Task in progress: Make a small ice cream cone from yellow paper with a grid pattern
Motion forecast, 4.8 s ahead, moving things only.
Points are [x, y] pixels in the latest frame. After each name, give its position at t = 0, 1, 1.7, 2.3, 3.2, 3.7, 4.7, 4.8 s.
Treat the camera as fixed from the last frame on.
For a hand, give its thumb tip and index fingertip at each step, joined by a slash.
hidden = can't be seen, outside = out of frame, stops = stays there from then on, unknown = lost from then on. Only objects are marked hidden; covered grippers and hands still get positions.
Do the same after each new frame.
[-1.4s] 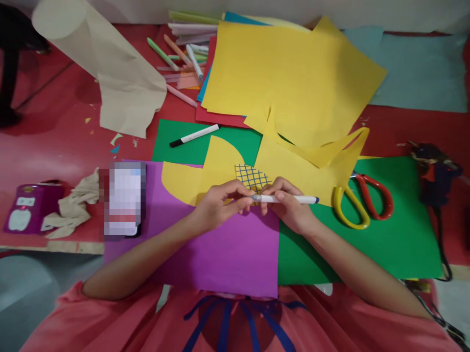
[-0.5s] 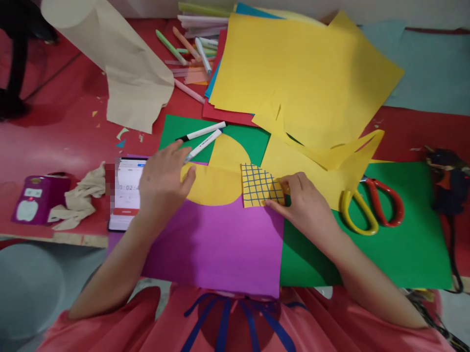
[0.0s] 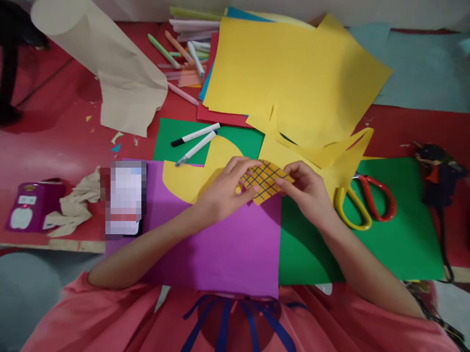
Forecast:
yellow paper piece with blue grid: [263, 181] [263, 168] [259, 164] [259, 163] [263, 167] [265, 165] [266, 166] [267, 172]
left hand: [257, 187]/[263, 167] [250, 170]/[258, 156] [245, 157]/[252, 158] [251, 165]/[254, 153] [259, 190]/[262, 157] [249, 170]/[258, 163] [252, 178]/[258, 167] [254, 181]/[262, 172]
right hand: [274, 181]/[283, 178] [268, 165]/[269, 170] [277, 171]/[268, 160] [272, 173]/[270, 173] [276, 162]/[277, 165] [278, 159]/[276, 165] [278, 172]/[280, 155] [266, 183]/[266, 168]

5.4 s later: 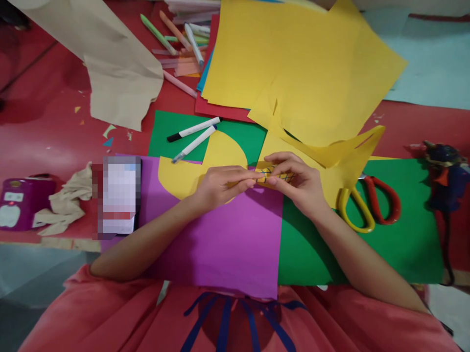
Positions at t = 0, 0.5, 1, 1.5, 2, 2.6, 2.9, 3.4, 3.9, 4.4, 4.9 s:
left hand: [256, 183]/[267, 179] [253, 182]/[265, 175] [250, 171]/[254, 163] [250, 174]/[256, 167] [255, 169]/[253, 167] [255, 180]/[250, 178] [255, 176]/[246, 174] [247, 170]/[245, 162] [246, 165]/[248, 162] [248, 165]/[248, 161] [249, 174]/[252, 168]
right hand: [267, 179]/[269, 179] [275, 167]/[285, 162] [274, 170]/[286, 149] [274, 168]/[278, 162] [277, 166]/[280, 162] [280, 163]/[283, 160] [280, 163]/[283, 160] [281, 164]/[286, 160] [281, 164]/[286, 159] [279, 166]/[288, 153] [285, 162]/[292, 153]

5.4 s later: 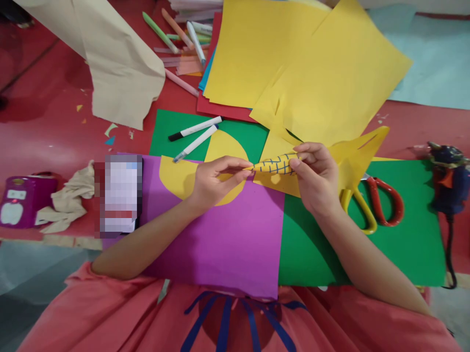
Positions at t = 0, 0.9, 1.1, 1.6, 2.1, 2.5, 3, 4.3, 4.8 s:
yellow paper piece with blue grid: [275, 164] [272, 168] [273, 170] [273, 165] [262, 192] [260, 194] [257, 171] stops
left hand: [250, 171]/[252, 166] [256, 179]/[255, 168] [254, 174]/[255, 167] [256, 171]/[253, 167] [263, 200]/[276, 188] [264, 200]/[271, 190] [259, 174]/[253, 164] stops
right hand: [290, 160]/[297, 151] [284, 162]/[290, 153] [283, 164]/[289, 155] [282, 164]/[290, 155] [276, 186]/[274, 171] [272, 190]/[268, 176] [284, 164]/[284, 152] [310, 187]/[307, 179] [418, 191]/[445, 203]

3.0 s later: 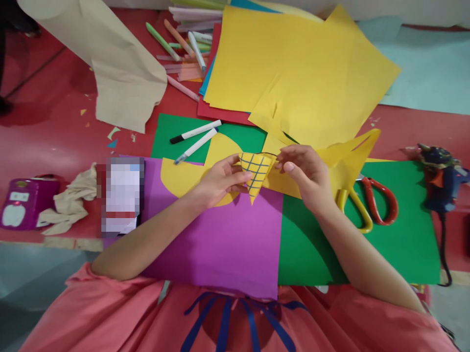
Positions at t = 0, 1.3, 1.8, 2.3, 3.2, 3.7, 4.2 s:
dark blue hot glue gun: [443, 175] [443, 175] [443, 175] [401, 173] [322, 170] stops
right hand: [282, 165]/[281, 153] [307, 187]/[304, 179] [412, 191]/[437, 202] unknown

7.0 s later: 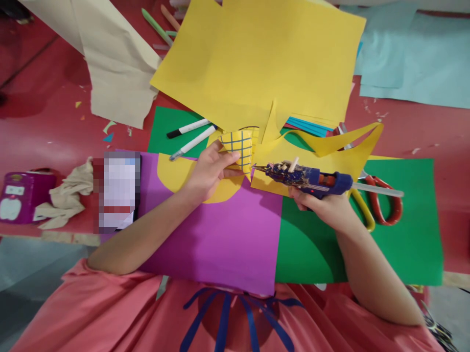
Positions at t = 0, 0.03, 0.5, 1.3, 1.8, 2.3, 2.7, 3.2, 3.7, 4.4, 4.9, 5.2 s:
yellow paper piece with blue grid: [241, 149] [241, 149] [240, 146] [236, 143] [240, 148] [249, 159] [253, 176] [253, 177] [256, 179] [258, 181] stops
dark blue hot glue gun: [307, 180] [307, 180] [302, 182] [301, 182] [343, 186] [399, 192] [459, 198] stops
left hand: [242, 153]/[238, 143] [242, 153]/[237, 143] [241, 152]/[237, 142] [238, 147]/[234, 139] [239, 151]/[239, 145] [244, 161]/[247, 157] [251, 177]/[256, 173] [257, 175]/[264, 172] [263, 178]/[263, 174] [263, 185]/[264, 174] [262, 190]/[262, 172] [263, 183]/[262, 169]

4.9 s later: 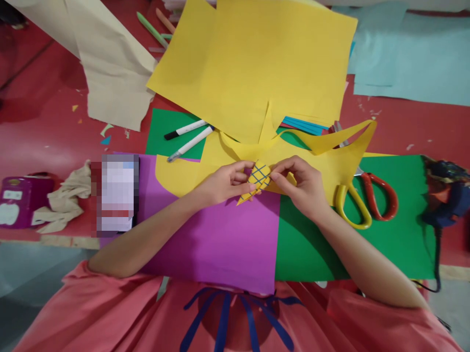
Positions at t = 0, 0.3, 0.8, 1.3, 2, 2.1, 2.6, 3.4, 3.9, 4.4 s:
yellow paper piece with blue grid: [256, 180] [257, 178] [263, 174] [263, 172] [264, 171] [265, 172] [261, 178] [263, 178] [264, 178] [260, 193]
left hand: [260, 189]/[260, 171] [260, 182]/[259, 169] [258, 188]/[261, 170] [258, 183]/[253, 174] [254, 174]/[248, 171] [254, 175]/[249, 172] [257, 184]/[255, 173] [257, 180]/[256, 171] [257, 183]/[257, 172] [257, 181]/[257, 177]
right hand: [271, 173]/[274, 175] [273, 171]/[277, 175] [279, 166]/[283, 169] [279, 164]/[284, 168] [282, 167]/[288, 172] [282, 168]/[290, 165] [258, 186]/[259, 174] [263, 182]/[265, 174] [264, 182]/[264, 176] [256, 192]/[264, 186]

